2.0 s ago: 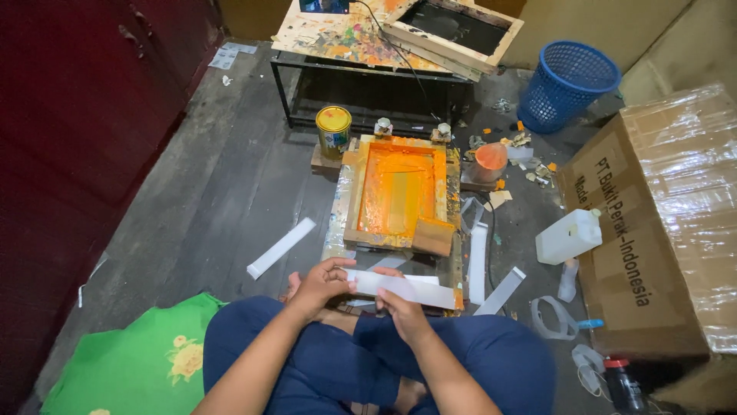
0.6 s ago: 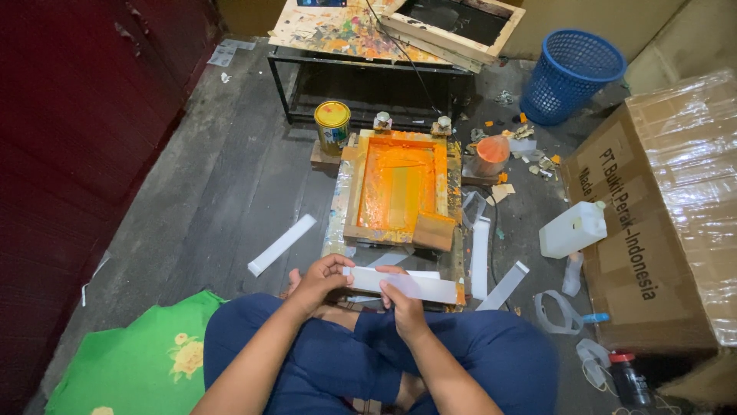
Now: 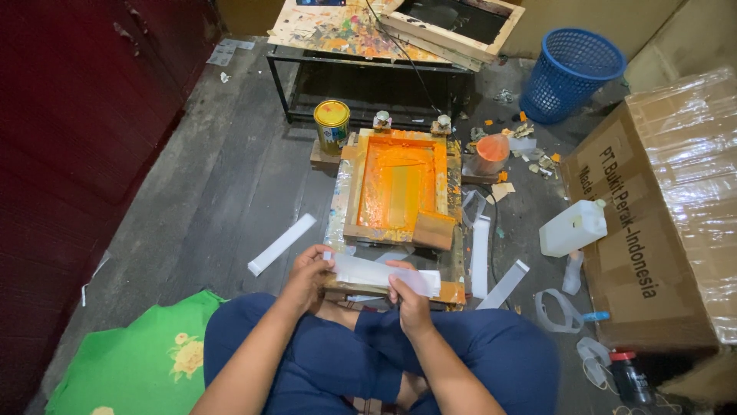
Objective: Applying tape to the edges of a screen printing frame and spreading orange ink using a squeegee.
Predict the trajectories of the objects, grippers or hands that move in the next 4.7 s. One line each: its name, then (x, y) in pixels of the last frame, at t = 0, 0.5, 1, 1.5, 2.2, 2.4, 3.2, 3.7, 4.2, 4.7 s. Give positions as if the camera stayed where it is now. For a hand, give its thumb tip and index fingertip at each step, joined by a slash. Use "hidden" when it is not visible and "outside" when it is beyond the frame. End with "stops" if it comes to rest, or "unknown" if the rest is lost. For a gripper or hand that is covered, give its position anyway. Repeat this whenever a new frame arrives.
translucent white plastic strip: (378, 273) (364, 264) (364, 259) (363, 257) (362, 254) (362, 255) (362, 253) (348, 258) (328, 268) (324, 264)
left hand: (335, 263)/(334, 254) (320, 253)/(318, 245) (319, 251)/(316, 244) (319, 250)/(316, 243) (320, 248)/(316, 241) (320, 248)/(317, 242) (319, 248)/(317, 241) (346, 261)/(349, 244) (372, 284)/(379, 271) (370, 284)/(375, 276)
right hand: (391, 277)/(388, 264) (396, 274)/(392, 261) (404, 269)/(400, 253) (411, 265)/(405, 253) (416, 262)/(414, 253) (415, 261)/(415, 253) (416, 259)/(417, 254) (405, 263)/(406, 259) (373, 283)/(379, 281) (370, 283)/(377, 282)

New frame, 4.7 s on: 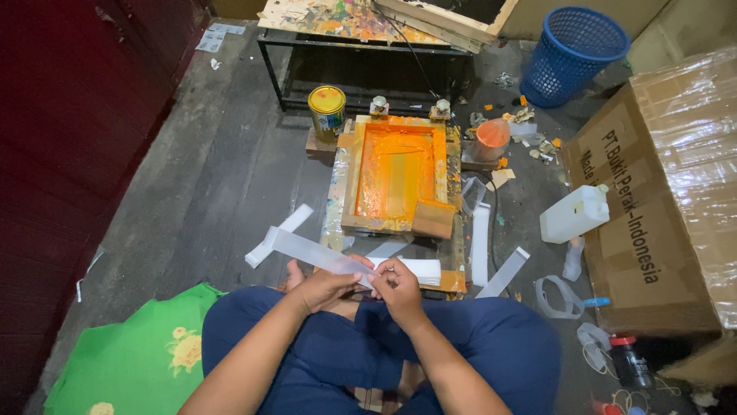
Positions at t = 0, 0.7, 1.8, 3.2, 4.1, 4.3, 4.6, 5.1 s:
translucent white plastic strip: (321, 256) (337, 256) (372, 251) (372, 246) (376, 242) (379, 245) (384, 242) (389, 247)
left hand: (369, 275)/(374, 267) (351, 259)/(354, 244) (340, 249)/(343, 235) (333, 245)/(332, 236) (331, 247)/(331, 240) (334, 250)/(335, 241) (340, 256)/(342, 240) (341, 249)/(342, 238)
right hand: (369, 274)/(376, 273) (391, 262)/(394, 261) (424, 250)/(429, 248) (425, 253)/(426, 248) (430, 257)/(431, 250) (433, 260)/(435, 246) (427, 250)/(440, 243) (428, 256)/(441, 240)

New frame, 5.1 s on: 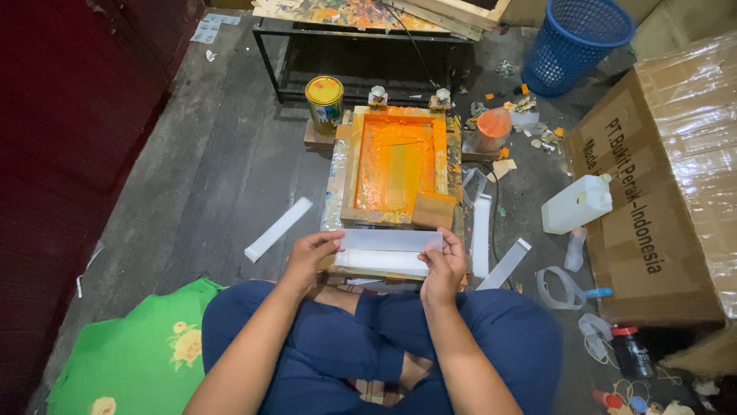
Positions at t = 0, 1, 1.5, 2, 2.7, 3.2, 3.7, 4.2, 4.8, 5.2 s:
translucent white plastic strip: (388, 240) (406, 260) (415, 274) (419, 273) (410, 268) (400, 265) (388, 258) (373, 249) (361, 242) (361, 239)
left hand: (340, 242)/(341, 232) (355, 259)/(359, 244) (363, 276)/(371, 257) (365, 282)/(376, 263) (360, 267)/(365, 256) (355, 257)/(354, 251) (346, 246)/(342, 237) (329, 235)/(326, 227) (323, 228)/(313, 214) (326, 228)/(319, 217)
right hand: (428, 249)/(441, 232) (389, 256)/(390, 243) (373, 266)/(371, 254) (371, 270)/(366, 257) (376, 265)/(373, 254) (380, 261)/(378, 249) (390, 256)/(387, 244) (396, 252)/(395, 240) (404, 248)/(401, 235) (411, 246)/(409, 235)

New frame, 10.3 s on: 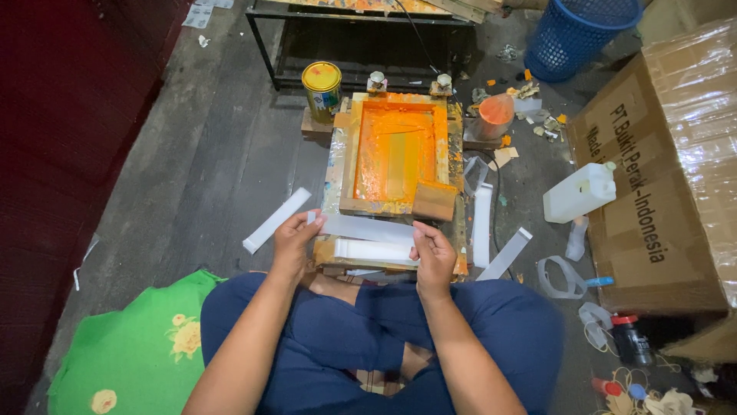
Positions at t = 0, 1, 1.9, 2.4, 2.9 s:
translucent white plastic strip: (362, 228) (358, 229) (330, 245) (325, 257) (332, 263)
left hand: (324, 220)/(319, 212) (333, 228)/(333, 215) (371, 255)/(374, 236) (370, 272)/(373, 258) (367, 279)/(369, 255)
right hand: (418, 232)/(417, 223) (416, 233)/(415, 223) (387, 250)/(393, 247) (373, 271)/(377, 266) (387, 274)/(390, 270)

